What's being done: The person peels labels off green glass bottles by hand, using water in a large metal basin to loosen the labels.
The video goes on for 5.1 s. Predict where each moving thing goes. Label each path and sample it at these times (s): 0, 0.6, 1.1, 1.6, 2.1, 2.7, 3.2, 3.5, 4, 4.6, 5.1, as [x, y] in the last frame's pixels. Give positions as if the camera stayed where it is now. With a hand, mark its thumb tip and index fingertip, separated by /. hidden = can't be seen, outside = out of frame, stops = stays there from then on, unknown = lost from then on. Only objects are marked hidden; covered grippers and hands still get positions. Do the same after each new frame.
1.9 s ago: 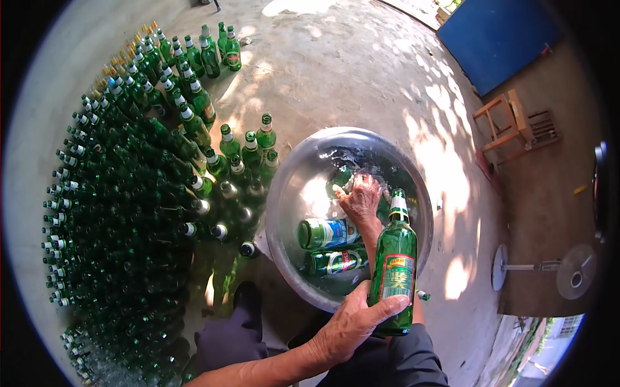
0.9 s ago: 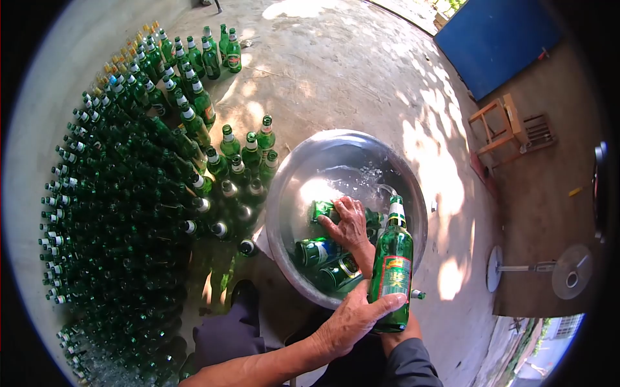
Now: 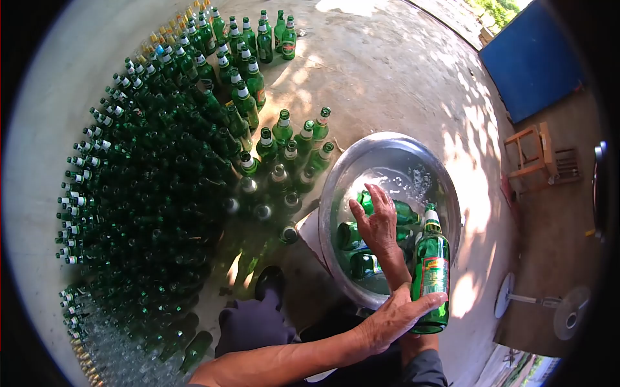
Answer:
green bottle with red-bordered green label: [431, 274] [433, 271] [438, 277] [463, 293] [464, 286] [456, 276] [448, 272] [448, 267] [443, 266] [439, 266] [434, 266]
green bottle with red oval label: [289, 235] [288, 239] [286, 243] [303, 257] [390, 200] [399, 182] [402, 174] [397, 177] [394, 184] stops
left hand: [442, 293]/[441, 295] [442, 294]/[440, 295] [448, 299]/[444, 298] [460, 323]/[460, 315] [463, 315]/[464, 309] [453, 312]/[454, 298] [441, 307]/[444, 297] [449, 299]/[453, 291] [446, 297]/[450, 292] [433, 303]/[444, 297] [420, 311]/[438, 295]
right hand: [353, 203]/[368, 186] [292, 245]/[292, 232] [309, 269]/[315, 257] [374, 248]/[370, 248] [458, 232]/[451, 225] [450, 229]/[453, 222] [391, 193]/[413, 173] [379, 190]/[399, 166] [380, 188]/[399, 171] stops

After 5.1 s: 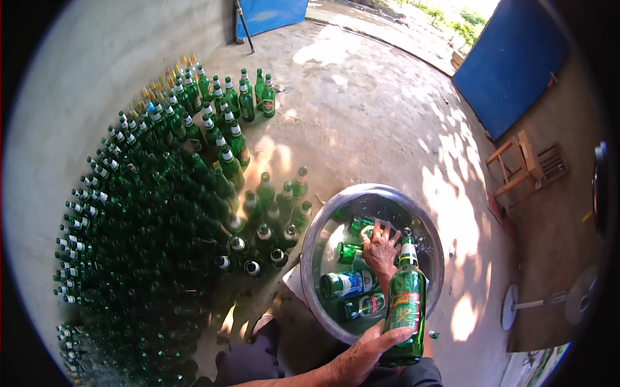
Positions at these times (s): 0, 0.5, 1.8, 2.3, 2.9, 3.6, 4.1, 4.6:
green bottle with red oval label: [375, 230] [375, 230] [370, 228] [364, 236] [361, 233] [365, 235] [370, 239] [372, 236]
left hand: [397, 343]/[413, 327] [408, 327]/[418, 326] [407, 325]/[416, 325] [405, 325]/[411, 322] [397, 321]/[405, 326] [397, 322]/[405, 326] [404, 329]/[409, 330] [406, 330]/[415, 328]
right hand: [362, 237]/[376, 221] [369, 239]/[379, 219] [356, 246]/[374, 221] [350, 245]/[367, 225] [350, 249]/[366, 225] [336, 249]/[347, 227] [341, 250]/[353, 231] [262, 290]/[264, 275]

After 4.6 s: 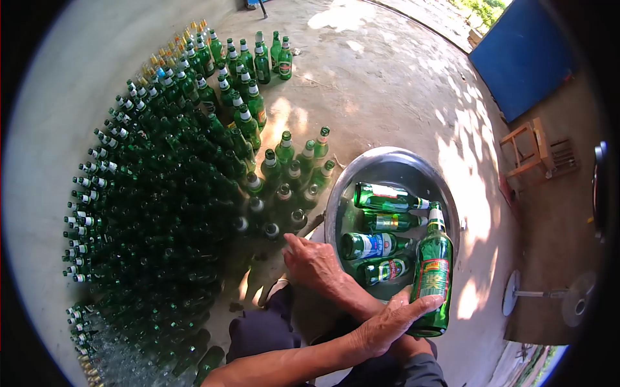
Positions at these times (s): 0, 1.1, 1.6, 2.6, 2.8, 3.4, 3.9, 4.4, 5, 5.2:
green bottle with red-bordered green label: [432, 276] [438, 283] [466, 299] [457, 282] [455, 280] [446, 275] [445, 274] [441, 277] stops
green bottle with orange and green label: [273, 232] [273, 256] [290, 238] [404, 183] [404, 185] [404, 184] [410, 183] [403, 188] [395, 192] [394, 192]
left hand: [437, 295]/[441, 295] [442, 303]/[441, 303] [458, 332]/[459, 316] [453, 310]/[454, 305] [451, 307]/[452, 306] [436, 316]/[443, 306] [437, 302]/[443, 299] [433, 300]/[438, 300] stops
right hand: [286, 252]/[289, 236] [267, 247]/[280, 241] [365, 214]/[356, 225] [454, 199]/[448, 200] [451, 194]/[446, 198] [425, 195]/[438, 193] [389, 196]/[416, 177] [387, 202]/[414, 183] [381, 194]/[403, 181] [379, 197]/[403, 184]

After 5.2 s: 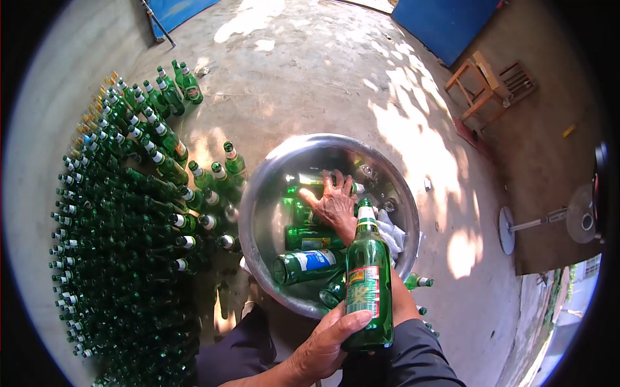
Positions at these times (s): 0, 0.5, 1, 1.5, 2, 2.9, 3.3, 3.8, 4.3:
green bottle with red-bordered green label: [368, 281] [367, 281] [365, 283] [362, 281] [353, 278] [349, 279] stops
left hand: [365, 312]/[379, 305] [366, 311]/[377, 304] [367, 312]/[377, 303] [364, 309]/[374, 304] [353, 305]/[366, 301] [348, 304]/[364, 301] [346, 303]/[361, 300] stops

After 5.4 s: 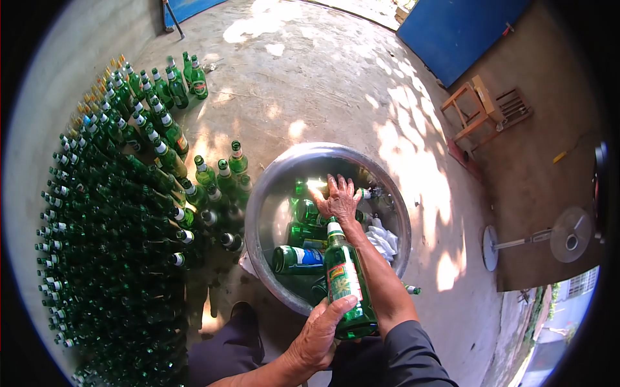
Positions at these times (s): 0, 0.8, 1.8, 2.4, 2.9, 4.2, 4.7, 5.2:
green bottle with red-bordered green label: [346, 280] [343, 279] [341, 278] [341, 278] [340, 277] [325, 271] stops
white cloth: [382, 240] [382, 240] [382, 240] [382, 240] [382, 240] [339, 200] [308, 189] [312, 180]
left hand: [349, 297]/[360, 292] [347, 297]/[357, 296] [345, 295]/[357, 291] [346, 294]/[355, 294] [344, 294]/[354, 293] [325, 284]/[343, 287] stops
right hand: [309, 193]/[329, 175] [309, 193]/[326, 173] [310, 193]/[328, 173] [312, 192]/[328, 172] [312, 192]/[325, 172] [349, 204]/[345, 196] [304, 202]/[310, 178] [299, 182]/[311, 178]

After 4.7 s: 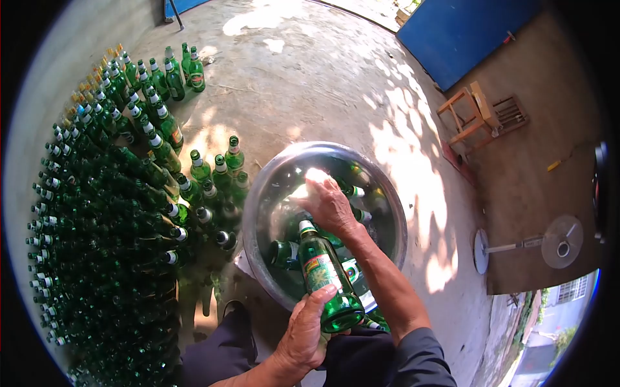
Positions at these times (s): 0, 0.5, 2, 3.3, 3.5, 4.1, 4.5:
green bottle with red-bordered green label: [325, 275] [325, 275] [308, 264] [299, 259] stops
white cloth: [310, 189] [314, 180] [331, 202] stops
steel wool scrubber: hidden hidden hidden [363, 239] [343, 268] [336, 295] [339, 300]
left hand: [327, 288]/[341, 290] [329, 288]/[341, 290] [297, 271]/[320, 275] [279, 251]/[313, 261] stops
right hand: [303, 202]/[310, 177] [298, 181]/[310, 177] [365, 250]/[368, 245] [376, 232]/[376, 231] [361, 258]/[360, 256] [352, 293]/[345, 267] [344, 282]/[337, 263]

